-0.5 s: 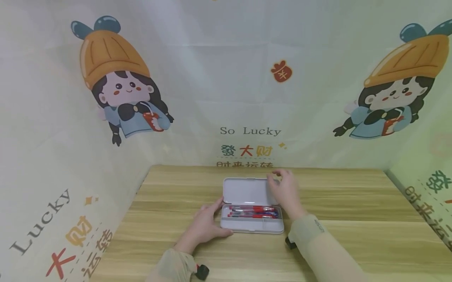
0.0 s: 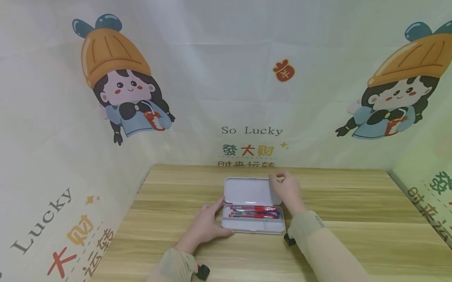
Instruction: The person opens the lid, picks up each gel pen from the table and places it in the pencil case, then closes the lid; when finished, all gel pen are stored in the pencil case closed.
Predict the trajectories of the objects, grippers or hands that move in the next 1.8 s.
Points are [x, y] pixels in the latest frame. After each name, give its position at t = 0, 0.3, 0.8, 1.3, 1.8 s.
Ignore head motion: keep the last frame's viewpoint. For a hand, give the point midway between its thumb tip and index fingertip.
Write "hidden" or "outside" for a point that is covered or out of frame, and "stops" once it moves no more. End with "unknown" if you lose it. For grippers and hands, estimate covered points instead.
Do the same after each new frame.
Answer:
white pencil case lid: [251, 191] [251, 191] [251, 192] [252, 200] [252, 210]
right hand: [264, 172] [264, 174] [262, 178] [262, 194] [261, 212]

